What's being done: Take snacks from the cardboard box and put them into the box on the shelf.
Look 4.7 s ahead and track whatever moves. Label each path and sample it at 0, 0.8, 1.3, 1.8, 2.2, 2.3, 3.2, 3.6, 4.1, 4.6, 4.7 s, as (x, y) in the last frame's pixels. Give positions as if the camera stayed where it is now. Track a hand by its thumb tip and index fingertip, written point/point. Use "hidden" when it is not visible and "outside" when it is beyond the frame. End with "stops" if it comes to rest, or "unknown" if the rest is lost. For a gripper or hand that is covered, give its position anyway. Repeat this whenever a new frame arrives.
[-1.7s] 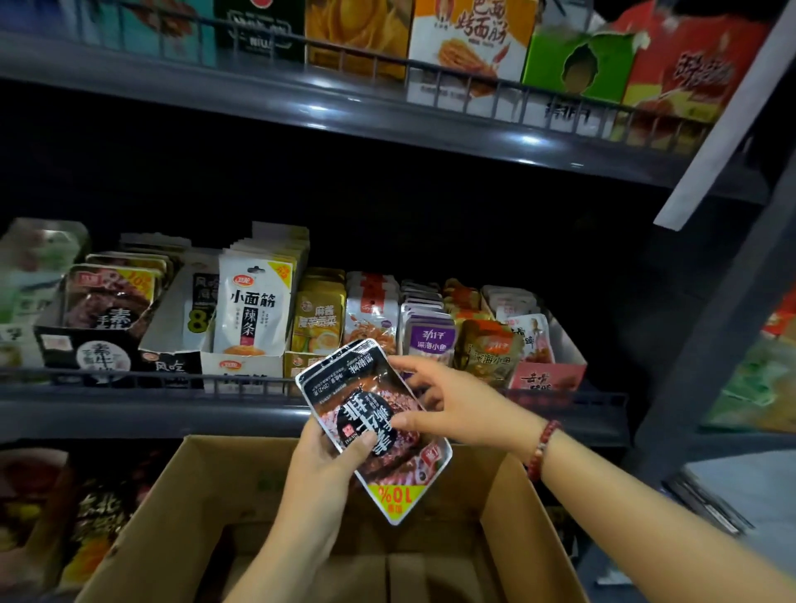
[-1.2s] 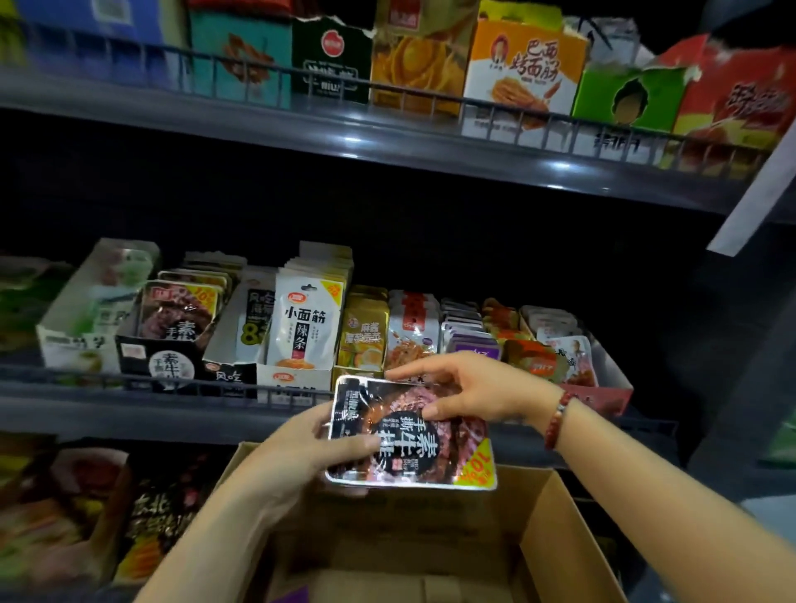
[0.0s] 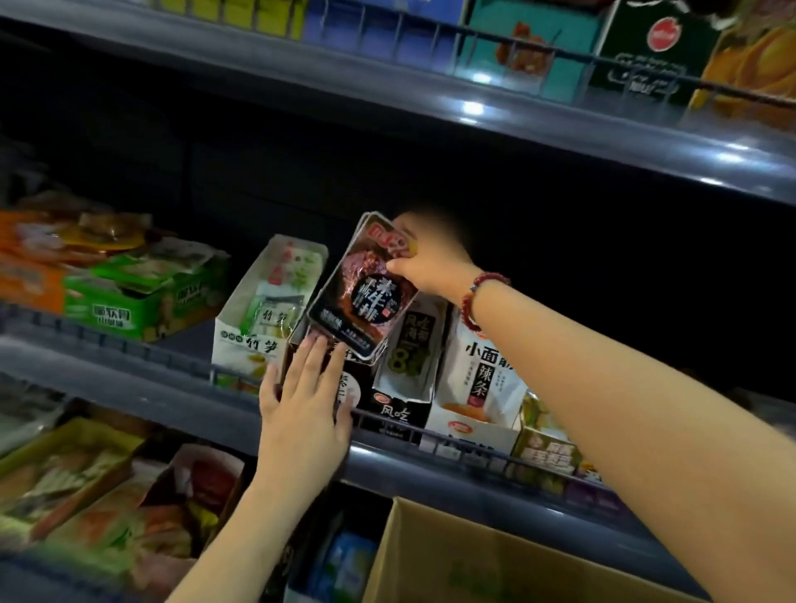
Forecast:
dark vegetarian steak packets: (367, 286) (339, 325) stops
left hand: (346, 399)/(335, 355) (394, 449)/(396, 390) outside outside outside outside outside outside outside outside outside
right hand: (385, 261)/(384, 228) (422, 383)/(416, 333) outside outside outside outside outside outside outside outside outside

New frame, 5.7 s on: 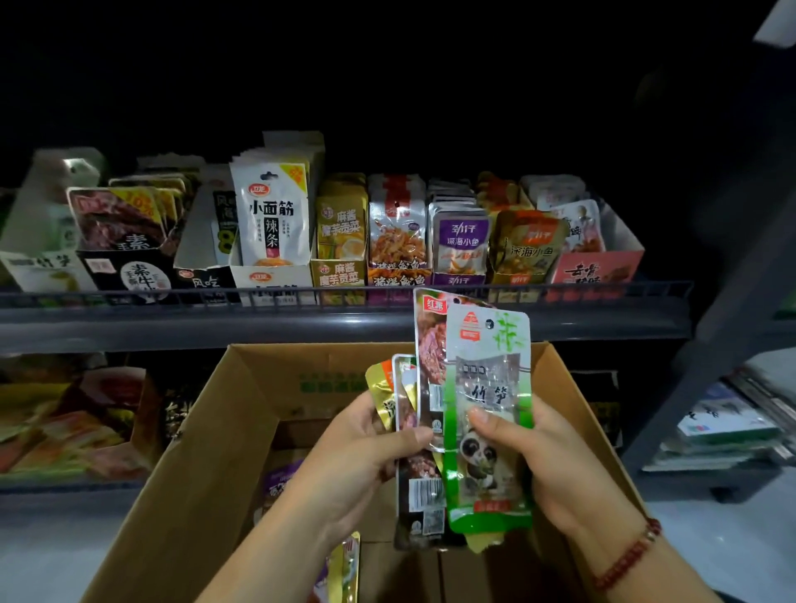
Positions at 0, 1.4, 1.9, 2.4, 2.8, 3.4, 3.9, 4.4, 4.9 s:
green panda bamboo shoot packet: (489, 418) (362, 330) (185, 241) (18, 160) (65, 205) outside stops
dark vegetarian steak packet: (432, 367) (277, 295) (22, 281) outside outside outside (108, 236) (74, 242) (99, 303)
dark vegetarian steak packet: (419, 479) (261, 396) (82, 389) outside (6, 388) (15, 374) (62, 366) (66, 365) (69, 360)
yellow konjac snack packet: (480, 540) (302, 385) (125, 359) (29, 359) (33, 350) (73, 337) (104, 324) (86, 316) (107, 341)
gold and orange fish snack packet: (382, 388) (206, 299) outside outside outside outside outside outside outside
left hand: (432, 446)/(426, 402) (283, 352)/(265, 332) (79, 326)/(43, 329) outside outside (8, 320)/outside (63, 312)/(47, 295) (55, 303)/(22, 299) (74, 309)/(63, 293)
right hand: (467, 424)/(465, 390) (354, 320)/(361, 303) (193, 234)/(190, 224) (26, 145)/(35, 138) (73, 184)/(93, 181) (38, 190)/(52, 189) (145, 231)/(152, 231) (119, 235)/(97, 222) (89, 302)/(113, 234)

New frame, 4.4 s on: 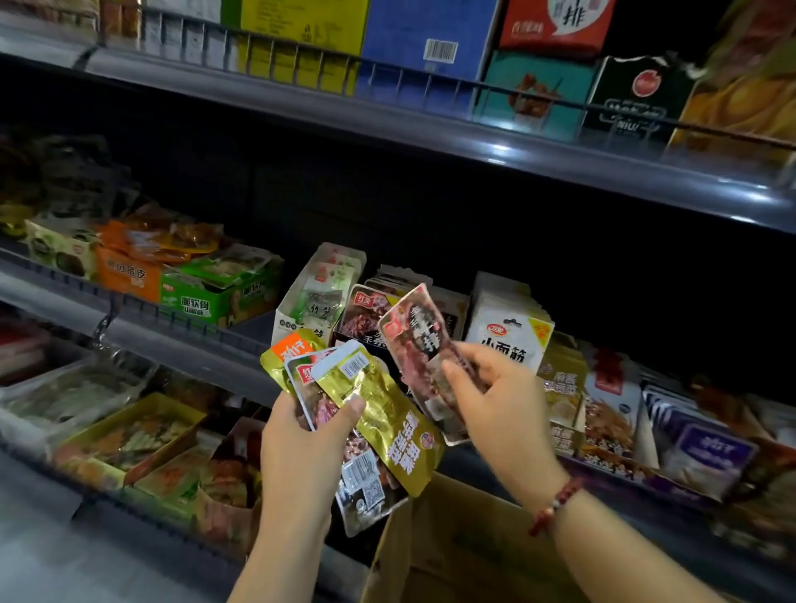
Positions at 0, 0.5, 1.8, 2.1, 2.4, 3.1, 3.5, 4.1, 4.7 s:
dark vegetarian steak packet: (433, 363) (418, 417) (447, 424) (455, 427) (439, 441) (442, 409) (441, 403) (408, 381) (369, 277)
dark vegetarian steak packet: (352, 458) (355, 453) (378, 426) (392, 430) (392, 462) (427, 490) (392, 407) (365, 384) (336, 257)
yellow konjac snack packet: (382, 416) (390, 447) (403, 428) (409, 446) (384, 401) (377, 418) (360, 421) (325, 407) (299, 405)
gold and orange fish snack packet: (286, 357) (313, 360) (346, 375) (359, 394) (373, 392) (327, 380) (316, 373) (274, 369) (241, 367)
left hand: (363, 395)/(343, 383) (383, 409)/(365, 385) (377, 397)/(403, 394) (387, 403)/(407, 407) (415, 423)/(421, 415) (363, 396)/(385, 392) (350, 390)/(375, 385) (341, 393)/(333, 375) (306, 384)/(299, 369)
right hand: (444, 359)/(431, 343) (392, 406)/(415, 347) (433, 410)/(462, 391) (441, 412)/(472, 390) (425, 419)/(451, 397) (428, 396)/(452, 376) (430, 395)/(440, 381) (403, 372)/(405, 364) (370, 270)/(398, 247)

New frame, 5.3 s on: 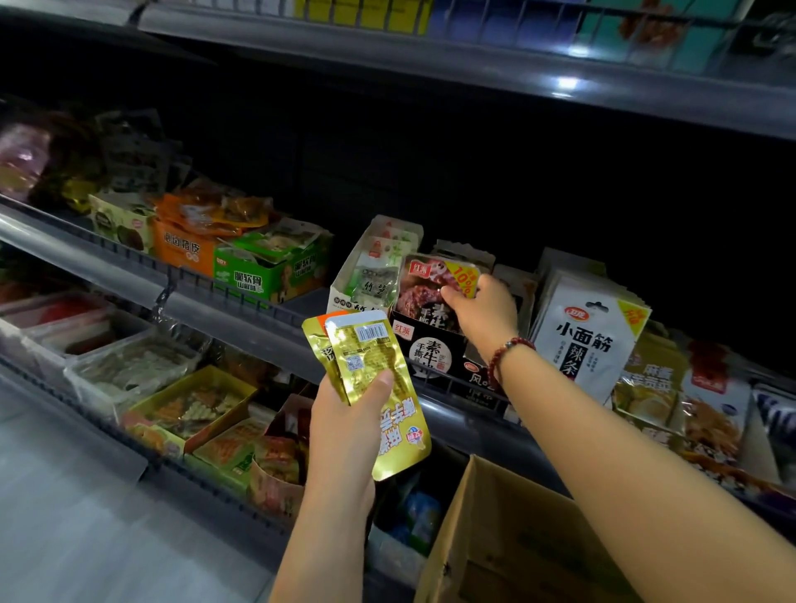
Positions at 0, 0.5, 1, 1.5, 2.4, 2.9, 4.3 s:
yellow konjac snack packet: (379, 393) (435, 401) (608, 473) (712, 487) (719, 355) (636, 377) (703, 394)
gold and orange fish snack packet: (322, 349) (384, 362) (539, 432) (646, 494) (613, 461) (609, 457) outside
left hand: (388, 369)/(379, 356) (452, 388)/(440, 370) (592, 447)/(580, 436) (694, 465)/(662, 480) (637, 454)/(627, 443) (621, 438)/(617, 433) outside
right hand: (445, 282)/(458, 290) (484, 305)/(482, 308) (666, 429)/(643, 436) (779, 521)/(786, 496) (776, 348)/outside (662, 383)/(670, 372) outside

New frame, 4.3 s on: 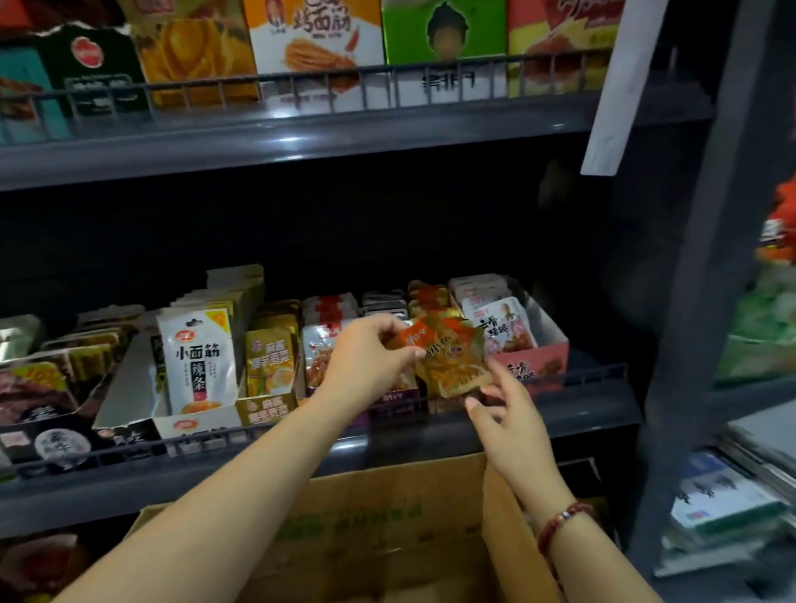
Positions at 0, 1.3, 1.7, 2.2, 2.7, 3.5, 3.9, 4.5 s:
left hand: (426, 347)/(420, 342) (424, 342)/(429, 319) (425, 342)/(428, 315) (434, 341)/(457, 308) (448, 351)/(460, 304) (461, 360)/(445, 302) (455, 371)/(446, 305) (456, 361)/(453, 305)
right hand: (468, 395)/(481, 349) (461, 398)/(471, 355) (458, 403)/(469, 352) (457, 412)/(470, 369) (456, 416)/(469, 363) (455, 419)/(471, 360) (470, 408)/(468, 359) (473, 402)/(468, 361)

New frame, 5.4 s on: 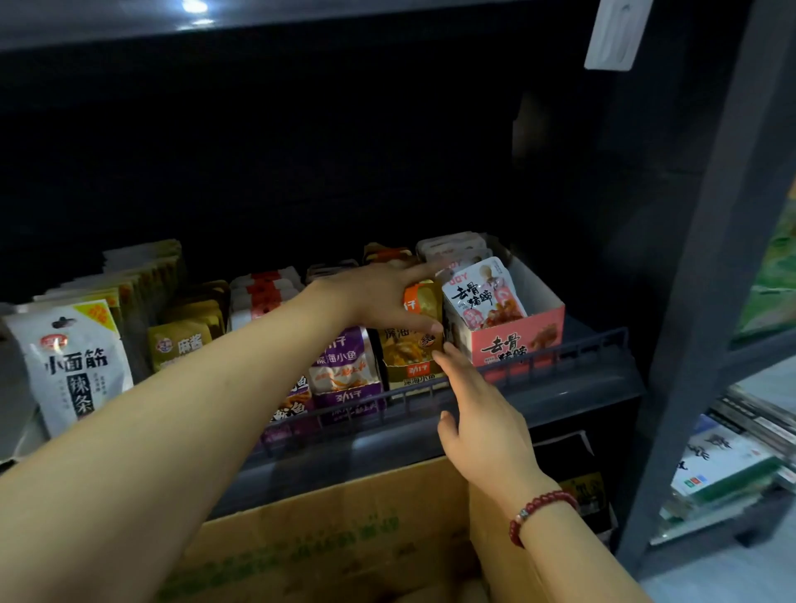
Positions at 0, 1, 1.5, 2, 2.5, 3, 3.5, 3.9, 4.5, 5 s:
left hand: (441, 326)/(446, 259) (435, 317)/(420, 257) (310, 574)/(325, 527) outside outside outside outside outside outside outside
right hand: (438, 403)/(435, 340) (446, 407)/(437, 344) (419, 568)/(401, 528) outside outside outside outside outside outside outside/(382, 575)

